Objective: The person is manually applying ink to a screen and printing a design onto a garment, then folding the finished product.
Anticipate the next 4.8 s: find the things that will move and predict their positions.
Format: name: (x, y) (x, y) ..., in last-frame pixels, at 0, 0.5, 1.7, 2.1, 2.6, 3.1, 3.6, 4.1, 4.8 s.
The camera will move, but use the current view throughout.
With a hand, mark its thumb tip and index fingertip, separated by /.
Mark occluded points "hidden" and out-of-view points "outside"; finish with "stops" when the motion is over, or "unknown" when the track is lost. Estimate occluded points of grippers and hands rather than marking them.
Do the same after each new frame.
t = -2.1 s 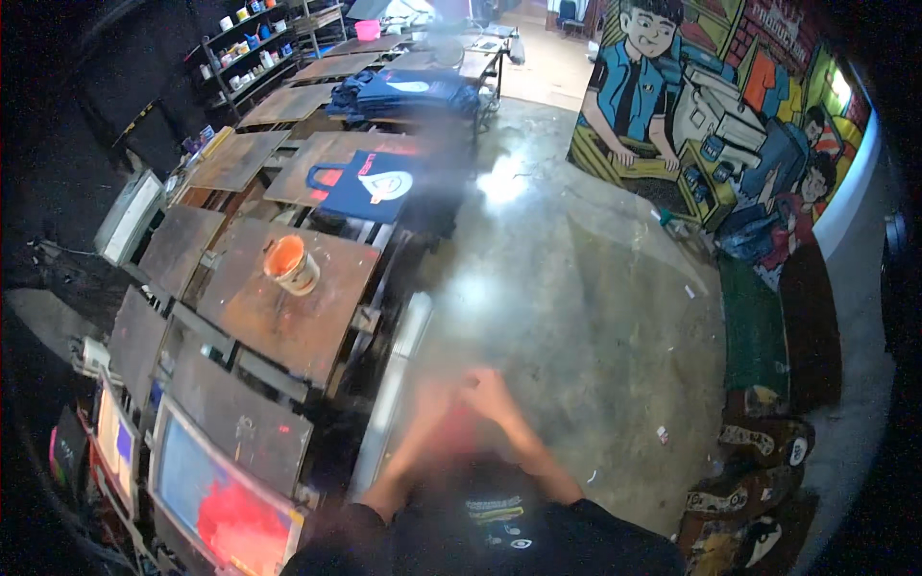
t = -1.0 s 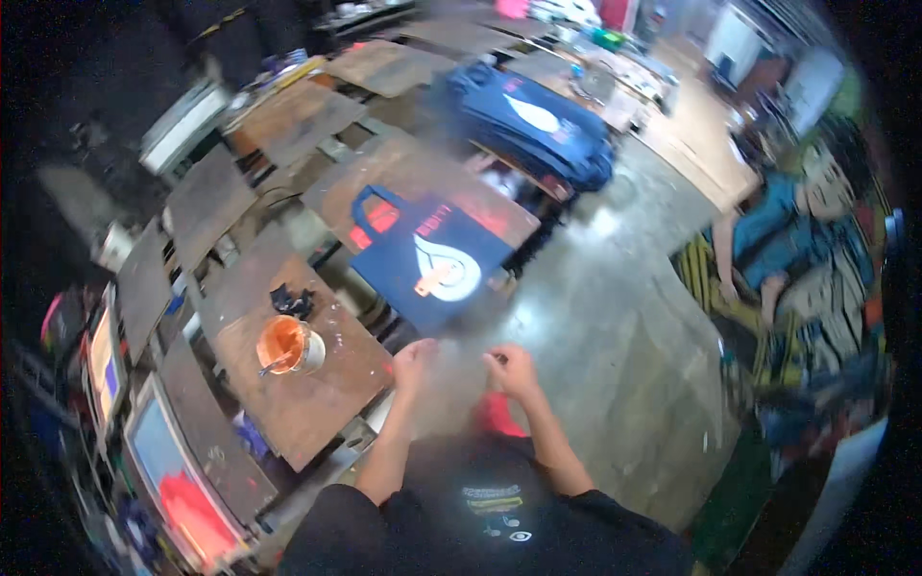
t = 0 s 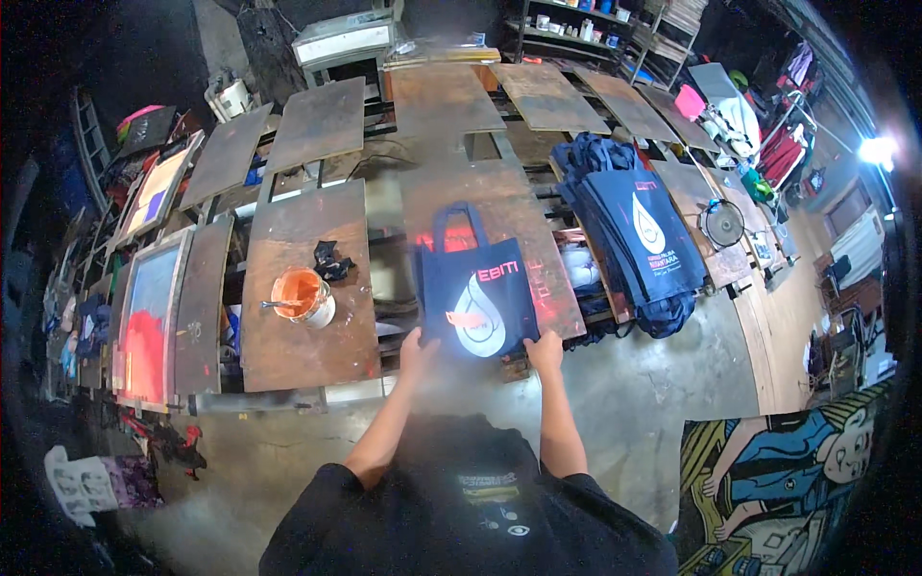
navy tote bag with long orange tape strip: (474, 300) (486, 278) (490, 264) (509, 302) (514, 308) (510, 261) (485, 267) (457, 317) (365, 449)
left hand: (432, 339)/(427, 334) (423, 325)/(419, 315) (441, 329)/(436, 311) (465, 352)/(448, 332) (464, 352)/(455, 344) (451, 340)/(442, 324) (437, 331)/(430, 316) (428, 382)/(417, 357) (338, 487)/(328, 466)
right hand: (526, 342)/(541, 335) (542, 335)/(549, 333) (565, 309)/(570, 301) (566, 320)/(570, 310) (563, 333)/(566, 323) (589, 300)/(592, 297) (567, 293)/(572, 288) (532, 314)/(527, 302) (422, 406)/(417, 398)

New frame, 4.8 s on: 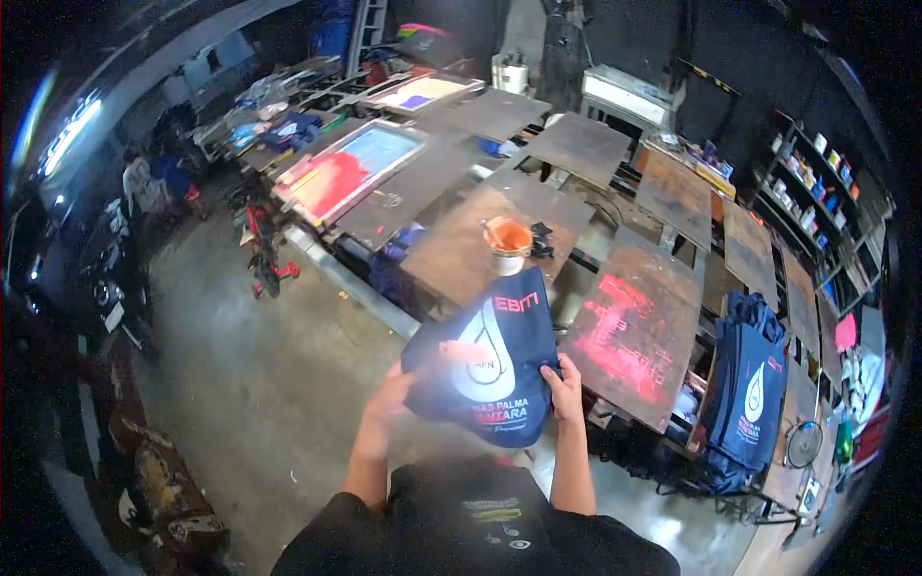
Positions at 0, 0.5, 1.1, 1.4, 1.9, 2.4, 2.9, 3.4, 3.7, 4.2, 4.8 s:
navy tote bag with long orange tape strip: (483, 359) (370, 393) (330, 245) (298, 241) (246, 270) (219, 241) (243, 187) (251, 160) (245, 157) (248, 167) (234, 144)
left hand: (427, 369)/(432, 353) (332, 412)/(337, 399) (279, 277)/(294, 255) (258, 268)/(269, 253) (215, 292)/(223, 289) (195, 262)/(201, 258) (197, 253)/(206, 248) (218, 201)/(229, 201) (217, 171)/(237, 173) (231, 192)/(233, 194) (216, 165)/(219, 161)
right hand: (541, 369)/(543, 361) (406, 372)/(400, 360) (383, 280)/(387, 272) (349, 251)/(352, 245) (282, 248)/(283, 245) (247, 224)/(249, 220) (258, 182)/(264, 179) (257, 153)/(263, 149) (252, 151)/(261, 145) (257, 143)/(266, 139) (248, 127)/(250, 125)

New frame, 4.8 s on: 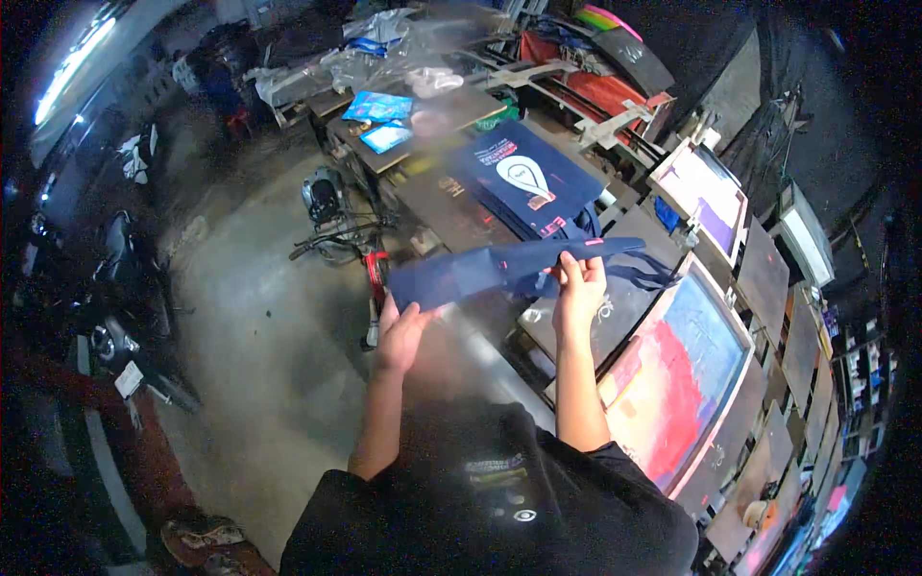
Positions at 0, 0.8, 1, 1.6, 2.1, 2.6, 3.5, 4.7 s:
navy tote bag with long orange tape strip: (497, 271) (564, 264) (573, 259) (568, 221) (566, 99) (532, 163) (525, 170) (558, 183)
left hand: (415, 303)/(410, 275) (482, 285)/(487, 263) (476, 282)/(479, 266) (472, 227)/(478, 223) (486, 103)/(497, 97) (468, 172)/(459, 179) (457, 173)/(444, 177) (492, 206)/(496, 208)
right hand: (566, 250)/(572, 246) (622, 275)/(623, 275) (623, 274)/(626, 271) (616, 251)/(624, 244) (597, 180)/(624, 172) (560, 251)/(555, 256) (545, 263)/(546, 275) (570, 235)/(567, 241)

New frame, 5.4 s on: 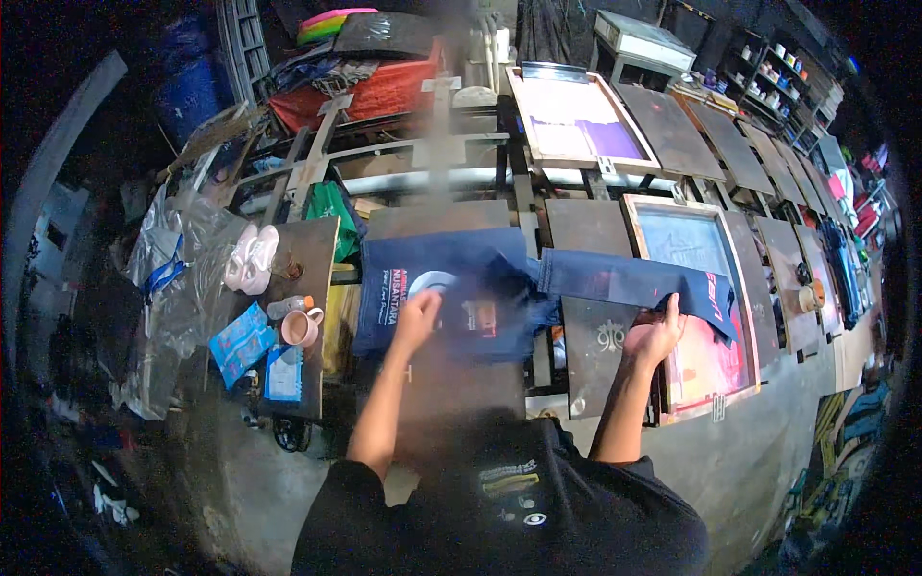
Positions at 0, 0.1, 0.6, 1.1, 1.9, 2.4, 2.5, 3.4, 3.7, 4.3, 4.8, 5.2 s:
navy tote bag with long orange tape strip: (634, 284) (611, 276) (480, 282) (451, 309) (440, 327) (440, 327) hidden hidden hidden hidden hidden hidden
navy tote bag with small brown tape patch: (439, 292) (433, 264) (389, 189) (410, 250) (447, 261) (448, 294) (460, 298) (440, 284) (441, 300) stops
left hand: (437, 301)/(435, 300) (409, 260)/(407, 260) (376, 151)/(378, 150) (430, 266)/(431, 258) (412, 253)/(412, 247) (449, 349)/(452, 331) (432, 358)/(439, 341) (375, 353)/(384, 334) (408, 370)/(385, 337) (400, 334)/(378, 319) (381, 321)/(357, 311) (379, 318)/(357, 309)
right hand: (671, 291)/(672, 289) (665, 280)/(667, 281) (486, 314)/(485, 309) (462, 318)/(464, 317) (518, 309)/(527, 295) (577, 270)/(543, 286) (560, 278)/(544, 289) (532, 301)/(535, 306) (535, 321)/(539, 327) (532, 329)/(543, 334) (503, 286)/(522, 290) (508, 291)/(522, 289)

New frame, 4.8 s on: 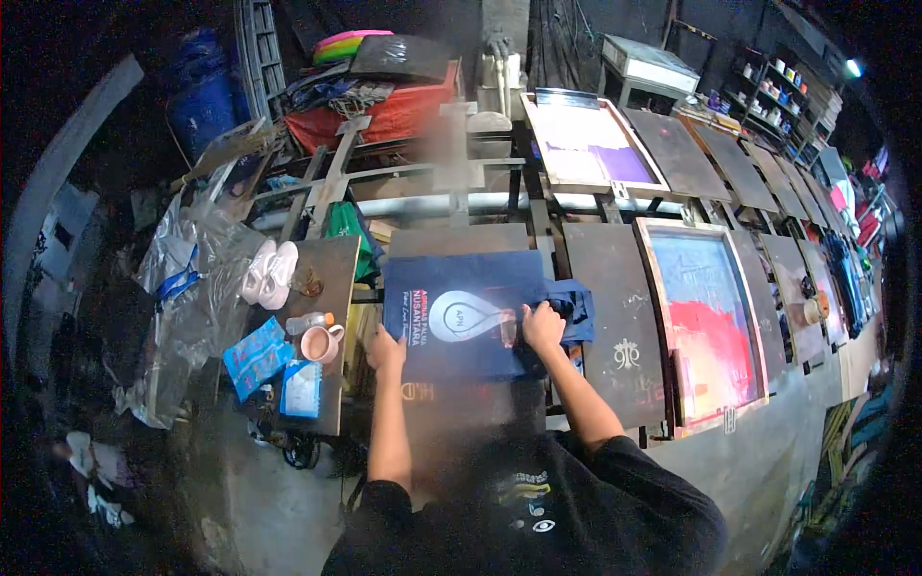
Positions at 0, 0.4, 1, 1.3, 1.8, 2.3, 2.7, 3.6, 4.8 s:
left hand: (403, 339)/(379, 328) (402, 335)/(379, 325) (453, 332)/(433, 307) (455, 336)/(434, 311) (453, 333)/(433, 308) (574, 376)/(570, 375) (718, 406)/(717, 402) (777, 447)/(770, 453) (833, 412)/(829, 416)
right hand: (524, 307)/(542, 311) (529, 311)/(542, 310) (529, 321)/(537, 305) (535, 323)/(542, 311) (536, 316)/(541, 307) (630, 370)/(627, 363) (726, 403)/(723, 398) (772, 464)/(773, 460) (835, 415)/(833, 413)

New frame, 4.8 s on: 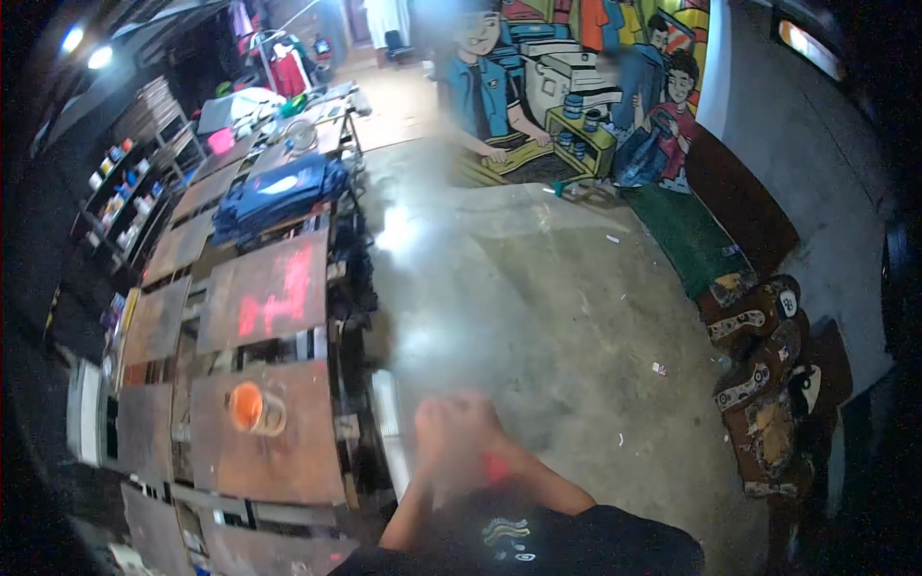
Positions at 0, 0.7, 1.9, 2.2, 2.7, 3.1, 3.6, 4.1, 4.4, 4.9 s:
left hand: (440, 398)/(446, 411) (425, 288)/(426, 288) (347, 171)/(347, 174) (340, 158)/(341, 160) (315, 169)/(307, 176) (318, 174)/(314, 179) (320, 180)/(317, 180) (317, 178)/(317, 181) (302, 173)/(301, 182) (291, 176)/(293, 182)
right hand: (445, 403)/(442, 395) (424, 268)/(425, 269) (350, 161)/(350, 164) (356, 152)/(355, 153) (342, 145)/(341, 147) (322, 152)/(320, 155) (300, 168)/(298, 170) (297, 169)/(295, 170) (303, 165)/(305, 162) (303, 163)/(307, 160)

